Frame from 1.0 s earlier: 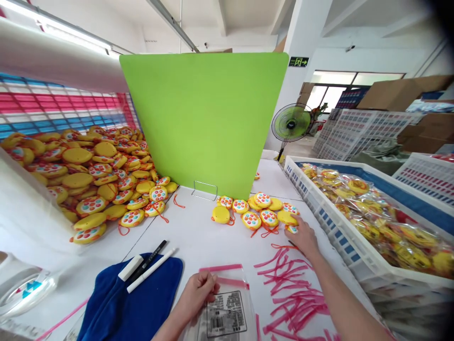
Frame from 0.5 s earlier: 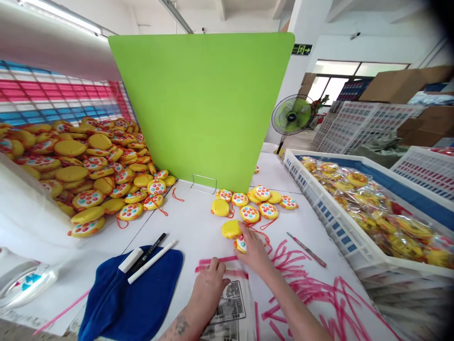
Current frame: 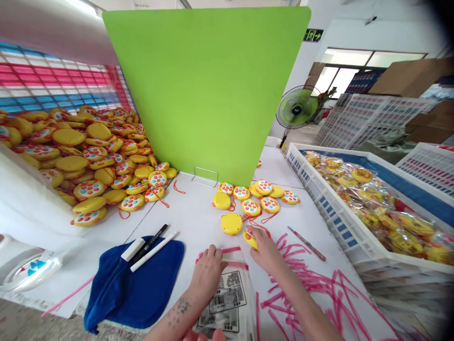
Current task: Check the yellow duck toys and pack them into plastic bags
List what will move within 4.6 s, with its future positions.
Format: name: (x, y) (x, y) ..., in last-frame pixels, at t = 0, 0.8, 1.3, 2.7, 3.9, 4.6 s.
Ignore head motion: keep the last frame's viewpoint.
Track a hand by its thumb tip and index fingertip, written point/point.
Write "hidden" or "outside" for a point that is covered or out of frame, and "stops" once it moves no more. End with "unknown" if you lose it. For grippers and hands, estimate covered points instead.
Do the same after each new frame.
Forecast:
yellow duck toy: (250, 240) (229, 251) (230, 266) (226, 294) (224, 298) (226, 290)
clear plastic bag: (226, 298) (226, 298) (224, 299) (227, 294) (223, 299) (226, 288)
pink adhesive backing strip: (236, 264) hidden hidden (222, 258) hidden hidden
left hand: (222, 263)/(221, 259) (227, 267)/(228, 268) (226, 263)/(228, 266) (209, 269)/(212, 258) (219, 263)/(222, 262) (215, 259)/(219, 258)
right hand: (256, 248)/(246, 227) (236, 248)/(232, 237) (243, 256)/(238, 249) (218, 243)/(215, 244) (213, 257)/(203, 253) (275, 228)/(276, 228)

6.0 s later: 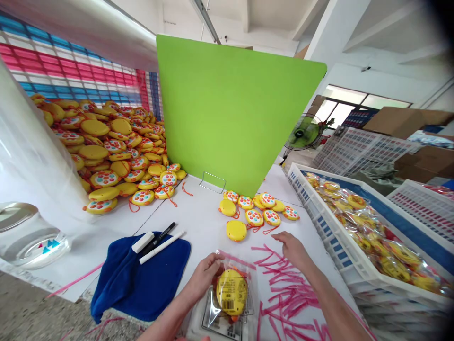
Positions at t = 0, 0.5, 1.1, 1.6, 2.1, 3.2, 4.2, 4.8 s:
yellow duck toy: (231, 292) (232, 292) (234, 290) (240, 294) (365, 215) hidden hidden hidden
yellow duck toy: (236, 230) (236, 230) (236, 230) (236, 230) (236, 230) (244, 249) (234, 296) (234, 299)
clear plastic bag: (231, 288) (232, 289) (234, 290) (240, 296) (366, 216) hidden hidden hidden
clear plastic bag: hidden hidden hidden hidden (229, 308) (231, 297) stops
pink adhesive backing strip: hidden hidden hidden hidden (240, 274) (211, 262) (230, 263) (230, 263)
left hand: (224, 260)/(225, 260) (226, 263)/(225, 261) (227, 267)/(228, 262) (227, 270)/(222, 282) (231, 283)/(236, 273) (238, 271)/(240, 271) (222, 253)/(219, 262) (232, 262)/(228, 260)
right hand: (286, 246)/(271, 237) (284, 227)/(282, 227) (253, 270)/(248, 263) (259, 270)/(255, 274) (357, 233)/(355, 220) (247, 247)/(245, 236) (234, 259)/(240, 264) (239, 261)/(224, 257)

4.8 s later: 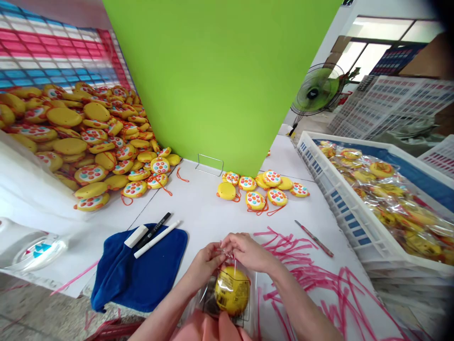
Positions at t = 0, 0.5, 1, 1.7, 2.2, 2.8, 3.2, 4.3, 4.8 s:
yellow duck toy: (232, 290) (234, 283) (234, 273) (234, 272) (234, 273) (234, 272) (233, 272) (235, 267) (414, 183)
clear plastic bag: (230, 289) (232, 284) (233, 274) (233, 272) (232, 273) (233, 271) (233, 271) (235, 267) (411, 183)
pink adhesive backing strip: (227, 254) (247, 240) (264, 228) (245, 223) (241, 227) (296, 227) hidden hidden hidden
left hand: (228, 254)/(226, 250) (230, 249)/(233, 246) (226, 243)/(225, 241) (224, 242)/(224, 243) (223, 243)/(223, 244) (223, 241)/(224, 243) (225, 244)/(224, 244) (221, 243)/(210, 251) (230, 265)/(233, 261)
right hand: (237, 251)/(220, 248) (228, 244)/(218, 239) (273, 215)/(281, 217) (255, 235)/(255, 238) (258, 230)/(246, 228) (305, 237)/(298, 237) (275, 238)/(272, 238) (252, 240)/(248, 234) (307, 203)/(313, 193)

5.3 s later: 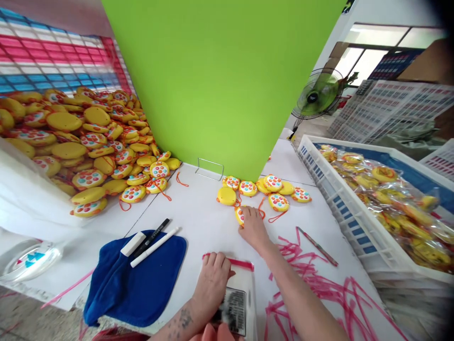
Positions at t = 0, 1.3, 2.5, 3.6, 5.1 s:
yellow duck toy: (242, 216) (234, 275) (229, 289) (231, 283) (234, 276)
clear plastic bag: (233, 301) (230, 299) (229, 291) (230, 282) (232, 278)
pink adhesive backing strip: (238, 263) (245, 265) hidden (256, 239) hidden
left hand: (228, 269)/(228, 269) (226, 268)/(230, 272) (227, 254)/(232, 253) (223, 250)/(224, 248) unknown
right hand: (244, 225)/(240, 208) (247, 250)/(241, 247) (230, 249)/(221, 235) (264, 238)/(260, 238) (250, 248)/(247, 243)

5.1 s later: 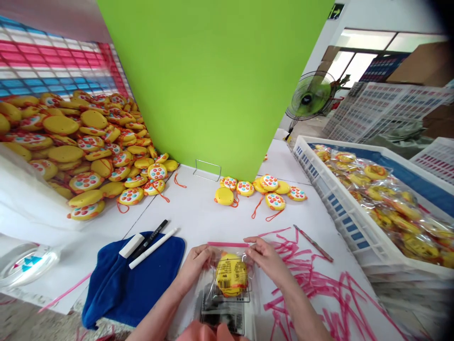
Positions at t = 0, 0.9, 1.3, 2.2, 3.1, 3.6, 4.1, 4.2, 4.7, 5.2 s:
yellow duck toy: (275, 201) (272, 201) (265, 214) (230, 258) (227, 283) (228, 283) (230, 282) (229, 281) stops
clear plastic bag: hidden (230, 288) (229, 291) (228, 292) (227, 284) (228, 285) (229, 284) (228, 281) (227, 278) (227, 278)
pink adhesive backing strip: hidden (238, 264) (238, 264) hidden (227, 254) (225, 253) (230, 241) (244, 240) hidden hidden
right hand: (248, 246)/(245, 241) (268, 204)/(274, 194) (266, 222)/(263, 209) (234, 243)/(228, 241) (245, 246)/(240, 235) (235, 249)/(227, 237) (234, 239)/(233, 230) (252, 230)/(257, 225) (290, 221)/(301, 213) (241, 250)/(239, 246)

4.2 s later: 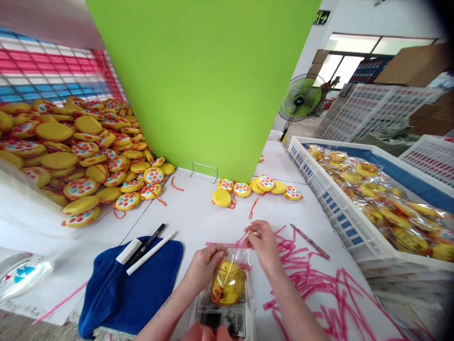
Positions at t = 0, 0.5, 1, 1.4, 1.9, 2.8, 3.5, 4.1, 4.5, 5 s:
yellow duck toy: (228, 282) (226, 281) (225, 281) (230, 276) (243, 261) hidden hidden hidden hidden hidden
yellow duck toy: (221, 198) (221, 198) (221, 198) (221, 198) (221, 198) (216, 203) (241, 237) (242, 257) (231, 244) (228, 255)
clear plastic bag: (227, 283) (226, 280) (225, 280) (229, 278) (242, 260) hidden hidden hidden hidden hidden
left hand: (224, 253)/(227, 254) (218, 250)/(220, 250) (219, 252)/(222, 249) (215, 256)/(219, 257) (218, 254)/(214, 262) (225, 262)/(226, 260) (225, 261)/(225, 258) (222, 259)/(225, 244) (229, 262)/(231, 263) (224, 257)/(227, 259)
right hand: (249, 231)/(254, 225) (286, 220)/(296, 212) (239, 251)/(237, 247) (250, 251)/(248, 250) (263, 238)/(260, 227) (211, 215)/(213, 199) (240, 245)/(241, 220) (248, 253)/(245, 231) (233, 236)/(230, 228) (243, 243)/(238, 242)

